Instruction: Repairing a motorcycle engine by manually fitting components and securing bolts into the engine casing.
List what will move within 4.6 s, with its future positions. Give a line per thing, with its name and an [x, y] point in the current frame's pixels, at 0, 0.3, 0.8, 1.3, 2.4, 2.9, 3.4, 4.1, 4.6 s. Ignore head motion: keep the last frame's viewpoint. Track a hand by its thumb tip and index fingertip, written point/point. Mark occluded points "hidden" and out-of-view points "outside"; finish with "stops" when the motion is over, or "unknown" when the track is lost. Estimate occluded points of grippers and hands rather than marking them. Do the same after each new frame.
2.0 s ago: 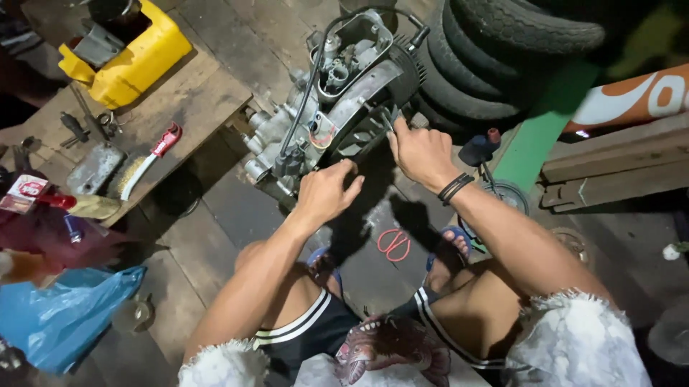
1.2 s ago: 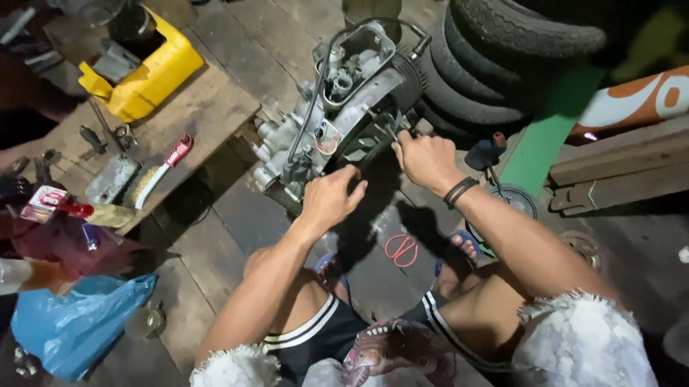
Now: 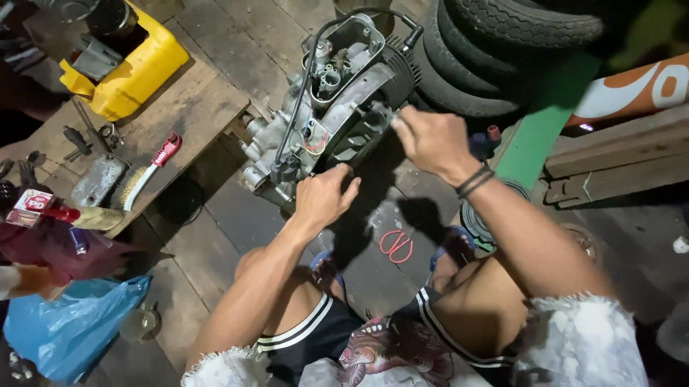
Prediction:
small metal wrench: [388, 114] [398, 130] [407, 122] [388, 108] [402, 115] [379, 119] [377, 133] [391, 119] [380, 123]
left hand: [354, 183]/[345, 177] [352, 184]/[343, 179] [356, 192]/[348, 185] [356, 215]/[356, 196] [355, 219]/[353, 197] [361, 217]/[361, 199] [369, 215]/[368, 199] [372, 212]/[366, 201] [368, 208]/[363, 196]
right hand: [397, 126]/[409, 126] [416, 140]/[425, 139] [423, 126]/[433, 124] [400, 115]/[403, 116] [420, 120]/[424, 118] [395, 127]/[397, 126] [394, 145]/[397, 143] [405, 125]/[412, 126] [392, 144]/[394, 135]

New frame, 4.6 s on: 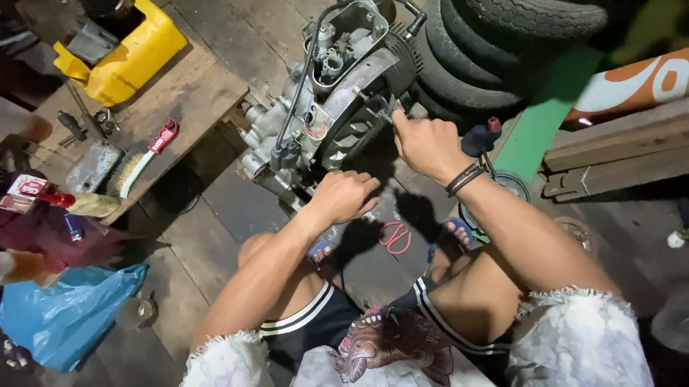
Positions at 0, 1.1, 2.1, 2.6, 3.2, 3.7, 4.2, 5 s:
small metal wrench: [390, 114] [396, 121] [404, 107] [400, 124] [396, 105] [392, 116] [401, 133] [467, 55]
right hand: [401, 135]/[404, 126] [411, 136]/[417, 130] [416, 118]/[415, 110] [412, 136]/[414, 128] [406, 120]/[409, 111] [404, 134]/[408, 128] [415, 141]/[415, 137] [467, 65]/[469, 54]

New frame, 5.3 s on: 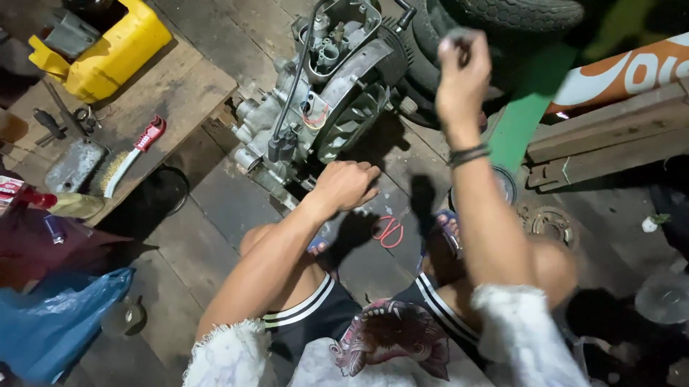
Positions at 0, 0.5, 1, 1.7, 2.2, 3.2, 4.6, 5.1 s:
small metal wrench: [456, 43] [387, 110] [387, 110] [388, 107] [386, 111] [390, 104] stops
right hand: [444, 48]/[447, 40] [386, 121]/[392, 120] [388, 124]/[391, 124] [386, 118]/[390, 117] [384, 122]/[392, 124] [387, 113]/[392, 113] [390, 116]/[396, 116] [388, 117]/[397, 118]

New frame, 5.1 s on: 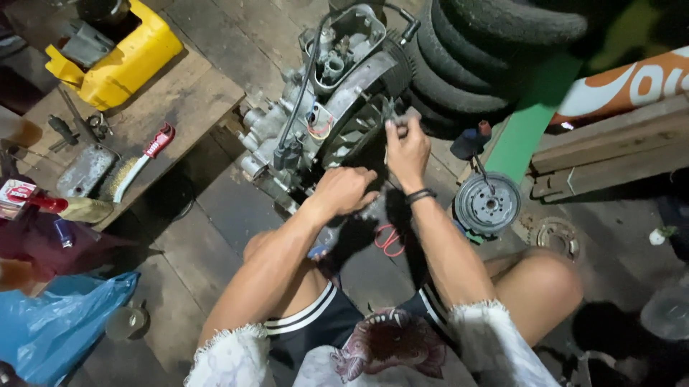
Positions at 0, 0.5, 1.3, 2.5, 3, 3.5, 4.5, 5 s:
right hand: [388, 126]/[397, 127] [390, 122]/[395, 121] [391, 127]/[398, 127] [395, 123]/[402, 127] [405, 122]/[413, 122] [394, 127]/[399, 124] [400, 116]/[405, 119] [401, 114]/[405, 117]

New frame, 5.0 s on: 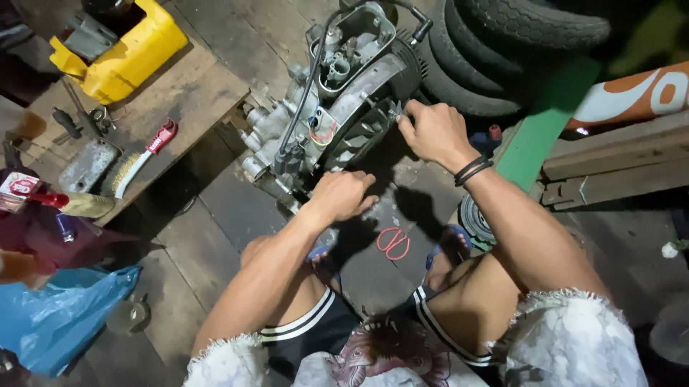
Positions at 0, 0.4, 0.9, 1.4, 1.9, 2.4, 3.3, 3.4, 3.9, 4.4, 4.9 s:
small metal wrench: [397, 113] [398, 113] [399, 111] [397, 113] [397, 110] [396, 108] [401, 117] [393, 120] [408, 87] [425, 92] [445, 45]
left hand: [370, 198]/[370, 181] [371, 198]/[369, 182] [370, 198]/[368, 181] [371, 198]/[369, 181] [372, 200]/[370, 182] [370, 199]/[371, 182] [369, 200]/[368, 183] [370, 201]/[370, 184] [373, 198]/[362, 187] [395, 187]/[390, 177] [384, 191]/[386, 167]
right hand: [408, 118]/[412, 121] [410, 117]/[411, 120] [409, 118]/[412, 122] [404, 121]/[413, 126] [407, 114]/[412, 115] [407, 111]/[411, 113] [409, 125]/[416, 124] [401, 128]/[408, 130] [414, 89]/[425, 92] [437, 99]/[443, 100] [450, 53]/[453, 48]

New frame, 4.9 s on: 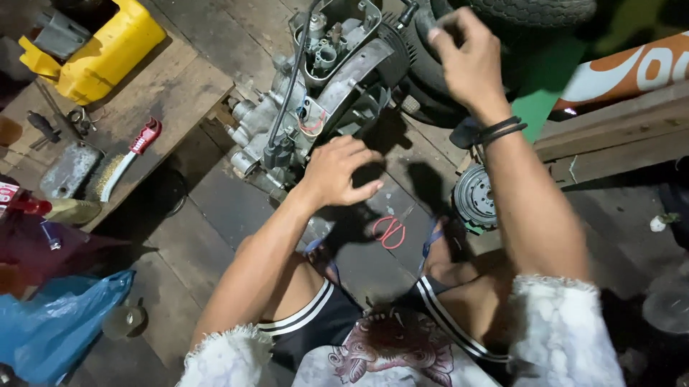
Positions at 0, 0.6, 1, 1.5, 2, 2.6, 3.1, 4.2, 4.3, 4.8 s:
small metal wrench: [431, 28] [386, 119] [395, 123] [378, 119] [368, 115] [365, 114] [370, 117] [374, 114] [373, 119] [374, 122]
right hand: [436, 36]/[439, 31] [395, 123]/[398, 122] [406, 130]/[408, 129] [386, 127]/[386, 123] [373, 122]/[376, 120] [369, 120]/[370, 116] [376, 125]/[379, 119] [377, 124]/[385, 118] [380, 128]/[388, 124] [380, 125]/[383, 127]

